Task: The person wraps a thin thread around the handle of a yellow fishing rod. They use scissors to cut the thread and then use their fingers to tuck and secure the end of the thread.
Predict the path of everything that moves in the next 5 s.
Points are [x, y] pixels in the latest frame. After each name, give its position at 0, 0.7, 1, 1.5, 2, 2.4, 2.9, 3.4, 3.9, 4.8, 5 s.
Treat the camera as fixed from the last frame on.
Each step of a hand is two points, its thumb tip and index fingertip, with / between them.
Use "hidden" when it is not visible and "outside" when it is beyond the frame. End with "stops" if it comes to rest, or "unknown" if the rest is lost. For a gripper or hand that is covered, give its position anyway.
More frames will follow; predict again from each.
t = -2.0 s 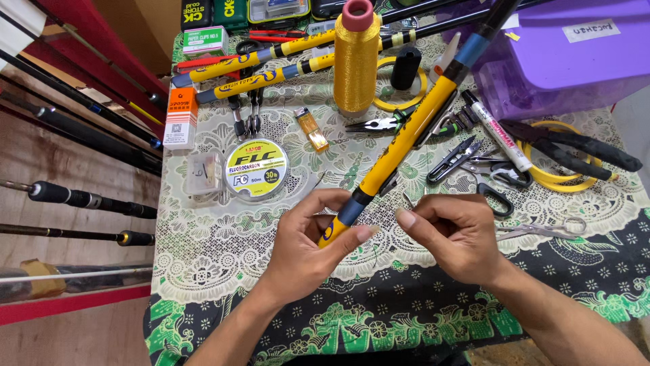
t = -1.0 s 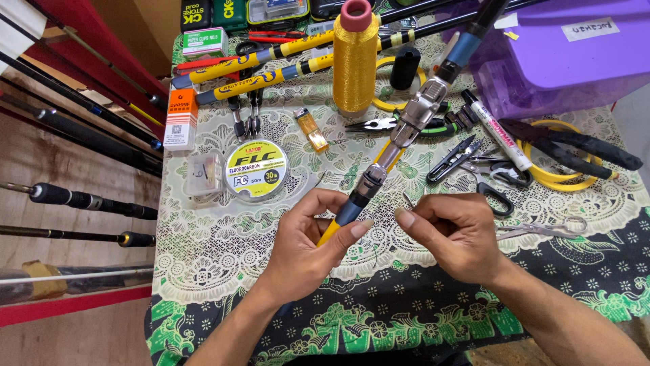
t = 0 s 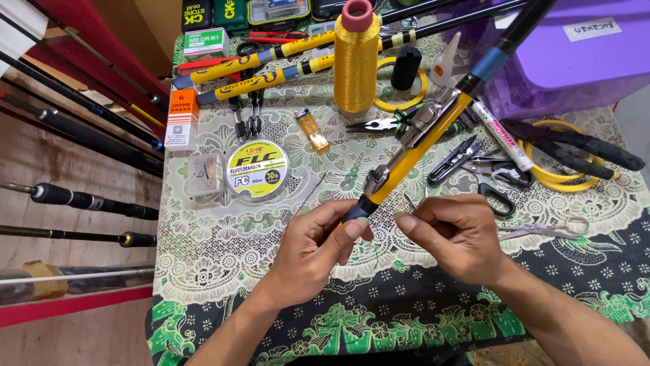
yellow fishing rod with metal reel seat: [414, 147] [402, 143] [400, 140] [399, 135] [399, 132] [403, 137] [399, 135] [402, 140] [402, 142] [390, 129] [386, 128]
left hand: [359, 226]/[372, 213] [369, 231]/[353, 210] [367, 229]/[345, 208] [351, 220]/[363, 216] [346, 213]/[362, 207] [365, 229]/[355, 211] [351, 218]/[365, 219] [350, 219]/[359, 212] [354, 223]/[359, 215] [343, 214]/[358, 202] [362, 226]/[341, 199]

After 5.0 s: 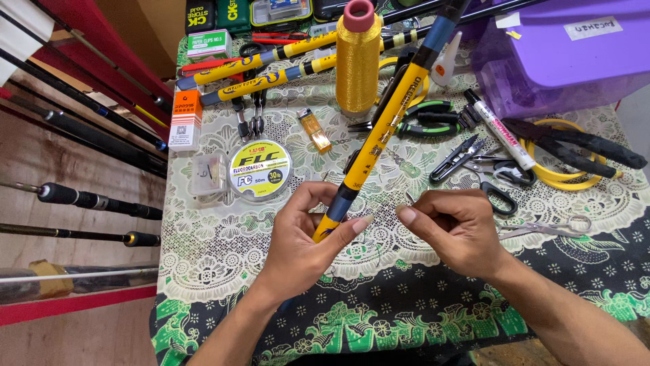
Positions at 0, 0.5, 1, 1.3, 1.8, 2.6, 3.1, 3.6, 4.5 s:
yellow fishing rod with metal reel seat: [387, 126] [390, 124] [398, 128] [398, 130] [401, 131] [401, 133] [405, 135] [398, 133] [406, 133]
left hand: [364, 224]/[343, 197] [343, 207]/[357, 202] [355, 215]/[357, 209] [347, 210]/[360, 217] [348, 212]/[361, 208] [346, 211]/[366, 207] [353, 214]/[366, 210] [366, 220]/[347, 205] [354, 215]/[365, 224]

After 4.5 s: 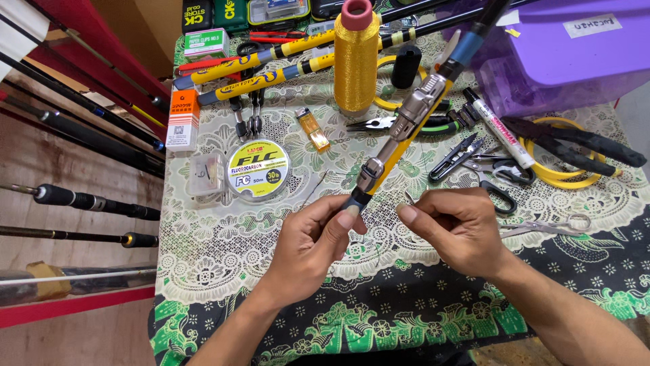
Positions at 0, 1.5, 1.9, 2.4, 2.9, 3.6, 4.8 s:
yellow fishing rod with metal reel seat: [404, 132] [402, 132] [397, 133] [403, 133] [412, 143] stops
left hand: [353, 215]/[364, 224] [347, 214]/[359, 203] [366, 225]/[345, 203] [354, 216]/[366, 205] [357, 217]/[370, 206] [368, 224]/[372, 213] [374, 233]/[358, 214]

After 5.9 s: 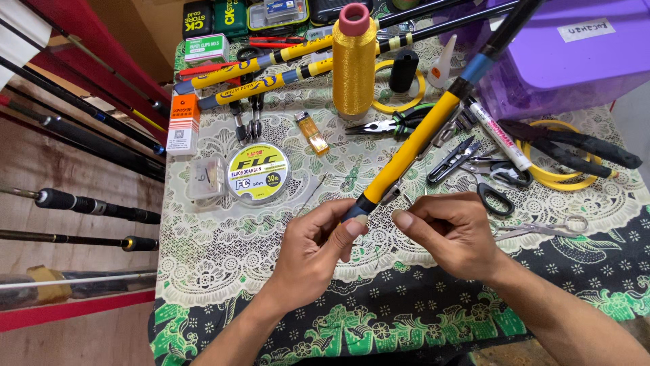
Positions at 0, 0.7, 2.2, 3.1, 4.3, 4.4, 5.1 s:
yellow fishing rod with metal reel seat: [413, 147] [416, 148] [439, 160] [435, 160] [394, 131] [392, 130] [369, 120]
thin black thread: [386, 211] [391, 211] [397, 221] [394, 220] [368, 214] [366, 213] hidden
left hand: [360, 224]/[368, 211] [364, 225]/[370, 212] [382, 243]/[390, 220] [386, 245]/[383, 210] [356, 228]/[342, 196] [353, 228]/[341, 197] [342, 226]/[321, 201]
right hand: [397, 216]/[416, 242] [404, 216]/[405, 224] [401, 225]/[390, 205] [398, 223]/[383, 194] [373, 237]/[368, 214] [372, 235]/[369, 214] [391, 203]/[392, 158]

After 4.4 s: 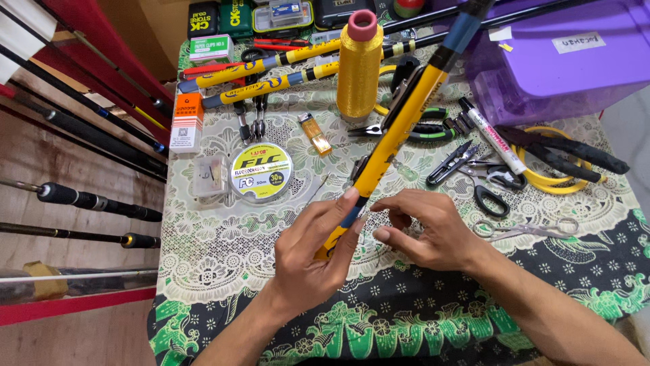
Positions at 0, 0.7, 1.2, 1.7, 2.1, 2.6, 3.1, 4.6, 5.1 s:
yellow fishing rod with metal reel seat: [400, 130] [379, 121] [373, 116] [354, 116] [336, 114] [352, 116] [343, 118] [304, 146] [308, 144]
thin black thread: [371, 210] hidden hidden hidden [402, 182] [375, 219] [394, 201] [326, 272] [334, 261]
left hand: [360, 224]/[351, 193] [350, 222]/[332, 197] [345, 217]/[328, 191] [339, 216]/[317, 192] [329, 210]/[304, 187] [337, 210]/[316, 188] [330, 206]/[309, 185] [306, 193]/[285, 176] [308, 193]/[288, 178]
right hand: [377, 232]/[373, 212] [396, 200]/[396, 158] [418, 177]/[410, 154] [417, 177]/[410, 158] [406, 190]/[404, 183] [376, 225]/[378, 227] [396, 206]/[400, 212] [327, 277]/[337, 269] [335, 263]/[347, 269]

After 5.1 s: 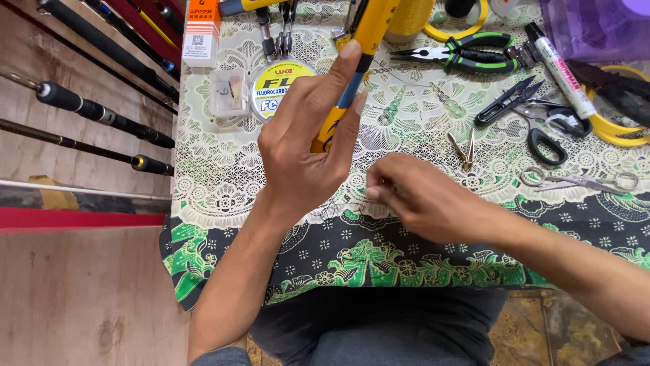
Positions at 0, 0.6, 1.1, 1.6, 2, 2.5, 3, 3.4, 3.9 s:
yellow fishing rod with metal reel seat: [378, 18] [382, 21] [382, 19] [388, 16] [390, 13] [394, 14] [397, 9] [406, 4] [409, 3]
thin black thread: [367, 193] [356, 207] [386, 178] [419, 168] [457, 142] [476, 164] hidden hidden hidden
left hand: [361, 96]/[349, 61] [364, 97]/[352, 59] [366, 97]/[354, 61] [368, 98]/[357, 62] [369, 99]/[358, 61] [369, 99]/[359, 63] [371, 102]/[360, 62] [374, 104]/[367, 67] [374, 105]/[367, 69]
right hand: [368, 195]/[380, 203] [354, 208]/[366, 210] [391, 181]/[391, 184] [421, 176]/[425, 170] [466, 154]/[462, 140] [484, 181]/[489, 174] outside outside [616, 315]/[607, 310]

